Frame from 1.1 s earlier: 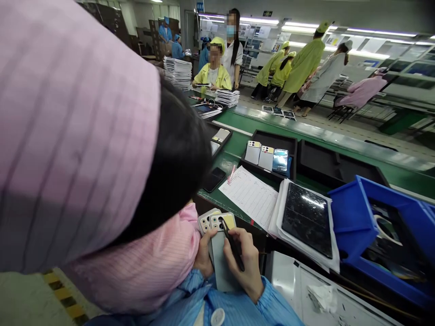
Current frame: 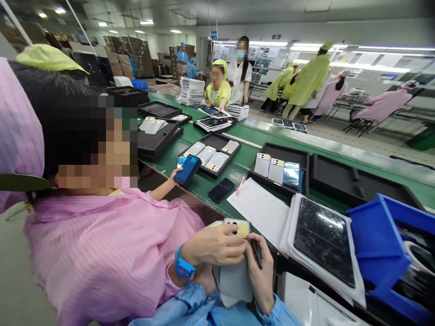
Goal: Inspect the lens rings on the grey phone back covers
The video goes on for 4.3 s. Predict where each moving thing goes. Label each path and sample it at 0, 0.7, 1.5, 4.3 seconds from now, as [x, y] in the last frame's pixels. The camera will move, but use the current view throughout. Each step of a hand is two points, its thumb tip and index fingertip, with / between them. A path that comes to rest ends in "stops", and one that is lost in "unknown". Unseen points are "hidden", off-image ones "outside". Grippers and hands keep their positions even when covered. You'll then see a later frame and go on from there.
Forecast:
grey phone back cover: [235, 258] [232, 234] [193, 180] [193, 180]
grey phone back cover: [223, 276] [231, 279] hidden hidden
black pen: [256, 251] [252, 228] [244, 251] [239, 216]
left hand: [240, 254]/[241, 258] [238, 255]/[238, 253] [210, 184]/[210, 177] unknown
right hand: [246, 242]/[246, 238] [242, 221]/[245, 221] [234, 242]/[236, 241] [236, 215]/[235, 214]

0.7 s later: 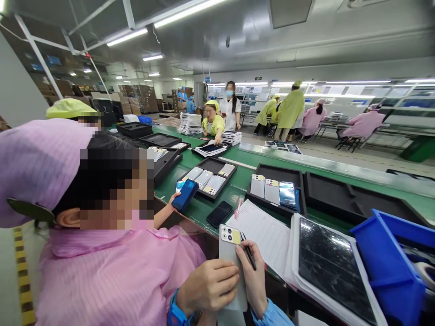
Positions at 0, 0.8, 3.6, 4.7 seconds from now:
grey phone back cover: [232, 264] [190, 205] stops
black pen: [249, 254] [245, 285] [240, 244] [238, 244]
left hand: [235, 287]/[236, 284] [208, 209]/[208, 202] unknown
right hand: [238, 246]/[242, 247] [234, 274]/[237, 273] [236, 242]/[235, 241] [232, 241]/[233, 241]

